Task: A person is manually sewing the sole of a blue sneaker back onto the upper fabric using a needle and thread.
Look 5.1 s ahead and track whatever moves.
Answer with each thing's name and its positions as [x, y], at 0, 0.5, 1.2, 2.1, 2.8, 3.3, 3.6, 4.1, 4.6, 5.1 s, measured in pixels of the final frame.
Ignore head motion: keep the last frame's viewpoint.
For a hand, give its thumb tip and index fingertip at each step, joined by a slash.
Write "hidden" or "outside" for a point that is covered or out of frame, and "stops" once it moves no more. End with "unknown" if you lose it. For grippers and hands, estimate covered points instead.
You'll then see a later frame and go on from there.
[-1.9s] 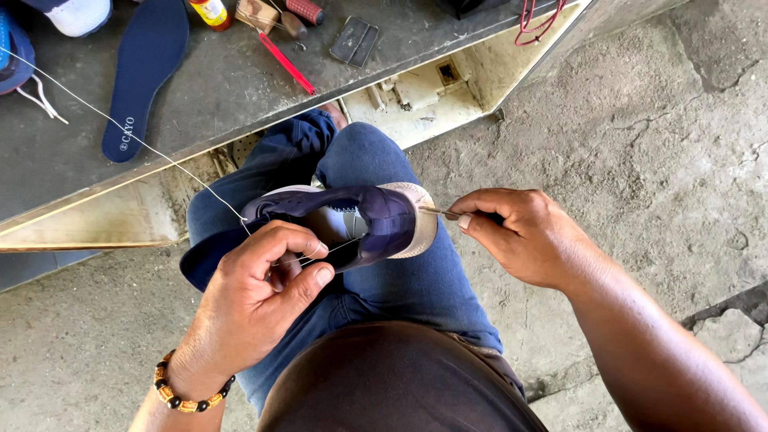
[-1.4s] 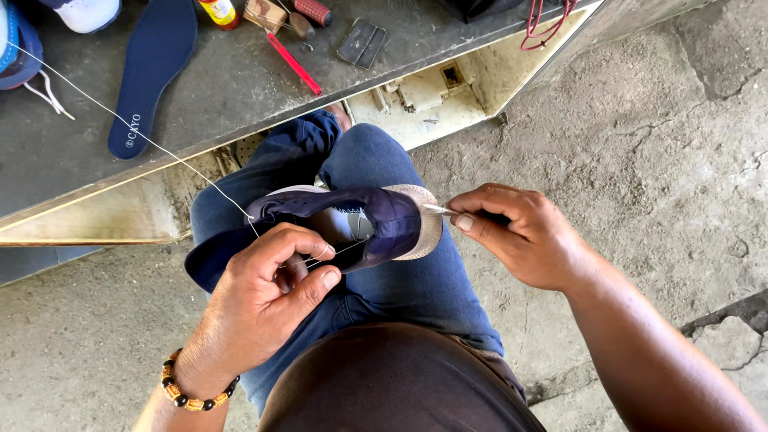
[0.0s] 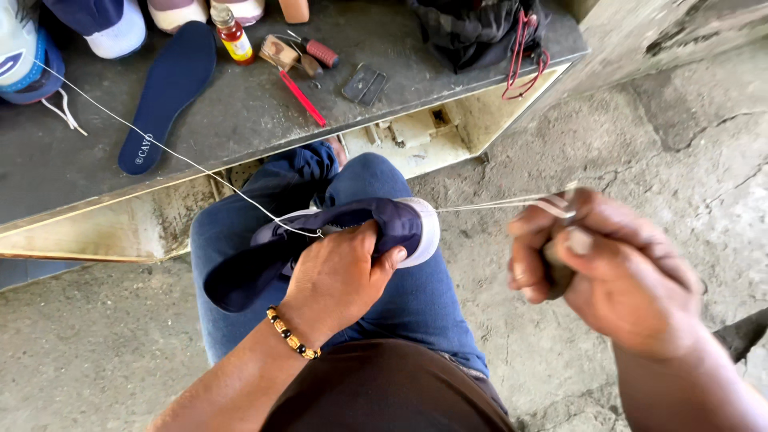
navy sneaker with white sole: [354, 222] [254, 261] [252, 268] [252, 268] [347, 237] [353, 237] [343, 242] [351, 236] [358, 229] [358, 228]
stitching awl: [559, 246] [624, 238] [472, 224] [677, 148] [463, 239] [460, 216] [452, 220] [483, 247] [460, 256] [455, 253]
white thread: [210, 174] [203, 172] [246, 141] [205, 184] [202, 175] [206, 176] [209, 178] [187, 193] [197, 187] [197, 187]
left hand: [397, 253]/[373, 247] [421, 238]/[385, 225] [487, 207]/[494, 196] [443, 335]/[454, 294] [323, 263]/[333, 231] [316, 256]/[292, 258] [269, 254]/[243, 287] [166, 221]/[141, 213] [398, 256]/[402, 245] [390, 255]/[409, 240]
right hand: [569, 245]/[519, 238] [647, 230]/[569, 192] [442, 220]/[459, 241] [675, 119]/[685, 119] [447, 231]/[432, 215] [420, 231]/[453, 226] [419, 238]/[447, 240] [478, 246]/[461, 224] [460, 261]/[438, 236] [463, 261]/[435, 236]

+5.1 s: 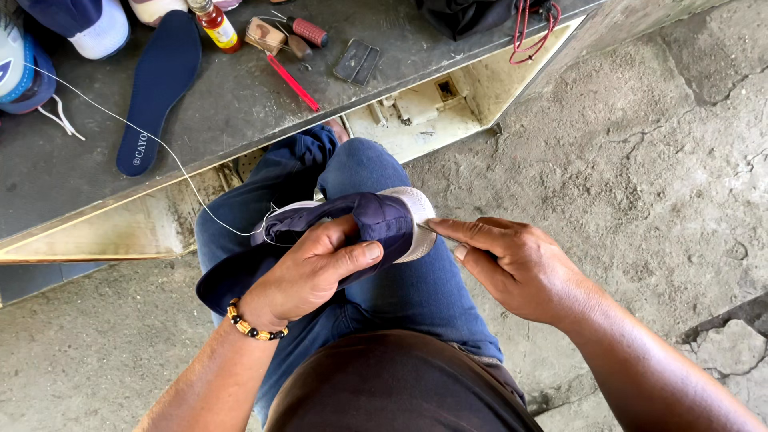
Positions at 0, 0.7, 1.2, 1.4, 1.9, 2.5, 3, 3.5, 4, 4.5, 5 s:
navy sneaker with white sole: [354, 218] [347, 224] [337, 219] [334, 220] [337, 221] [322, 228] [336, 227] [352, 228] [335, 240] [337, 235] [342, 236]
stitching awl: [454, 240] [423, 227] [419, 222] [403, 220] [442, 234] [428, 243] [449, 219] [455, 214] [454, 213] [457, 212] [444, 213]
white thread: [192, 186] [192, 186] [192, 186] [192, 186] [192, 186] [192, 186] [187, 184] [200, 182] [186, 180] [182, 173] [170, 231]
left hand: [382, 248]/[404, 229] [393, 259]/[410, 238] [389, 248]/[402, 223] [385, 245]/[395, 223] [399, 253]/[408, 243] [375, 265]/[389, 240] [379, 258]/[355, 271] [350, 254]/[351, 250] [243, 259]/[249, 249] [284, 258]/[291, 238] [198, 289]/[216, 278]
right hand: [462, 248]/[432, 223] [456, 246]/[426, 223] [446, 236]/[424, 237] [432, 232]/[413, 221] [465, 245]/[436, 224] [421, 240]/[430, 244] [440, 217]/[427, 212] [447, 219]/[436, 209] [444, 212]/[430, 204] [448, 218]/[434, 207] [443, 217]/[438, 210]

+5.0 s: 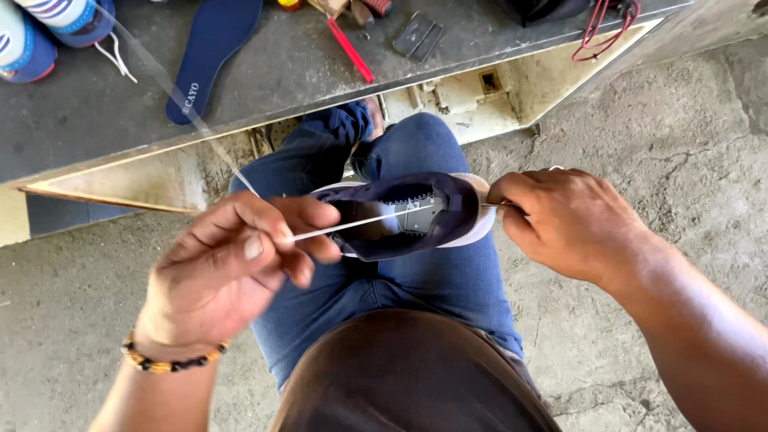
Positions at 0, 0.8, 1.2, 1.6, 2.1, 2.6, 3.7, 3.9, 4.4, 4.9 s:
navy sneaker with white sole: [402, 214] [406, 201] [413, 206] [413, 213] [431, 206] [426, 201] [415, 230] [409, 229] [448, 205] [443, 196]
stitching awl: [504, 205] [506, 206] [617, 203] [513, 217] [525, 212] [525, 216] hidden hidden [511, 196] [521, 164]
white thread: [246, 182] [282, 144] [310, 144] [276, 149] [277, 139] [283, 137] [176, 176] [222, 154] [250, 127] [299, 113]
left hand: [276, 243]/[296, 234] [417, 228]/[429, 216] [402, 230]/[422, 189] [237, 162]/[241, 148] [412, 239]/[409, 215] [446, 254]/[432, 216] [430, 203]/[423, 189] [425, 203]/[420, 188] [433, 217]/[398, 227] [426, 236]/[436, 191]
right hand: [503, 209]/[497, 201] [494, 208]/[517, 204] [584, 222]/[574, 228] [474, 228]/[508, 227] [534, 212]/[514, 196] [542, 223]/[522, 209] outside outside [509, 175]/[490, 158] [495, 185]/[499, 159]

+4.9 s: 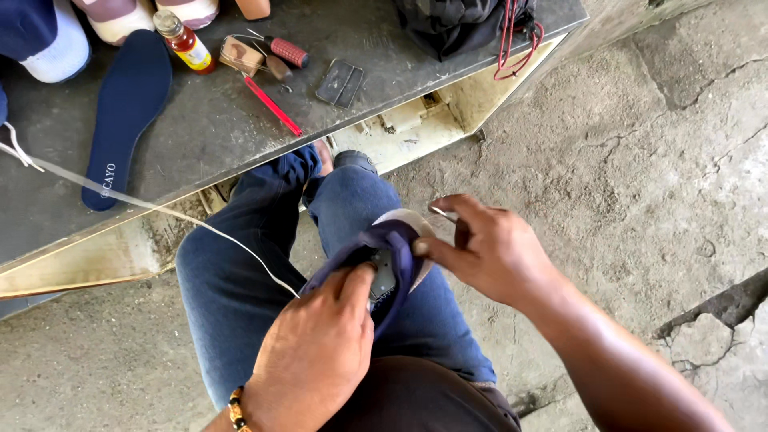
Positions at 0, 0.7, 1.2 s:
navy sneaker with white sole: [374, 270] [329, 267] [303, 265]
stitching awl: [449, 218] [454, 214] [402, 234]
white thread: [204, 224] [169, 229] [196, 202]
left hand: [365, 313]/[367, 266] [355, 339]/[335, 299] [339, 296]/[338, 288]
right hand: [426, 246]/[429, 213] [426, 205]/[421, 202] [395, 246]/[378, 225]

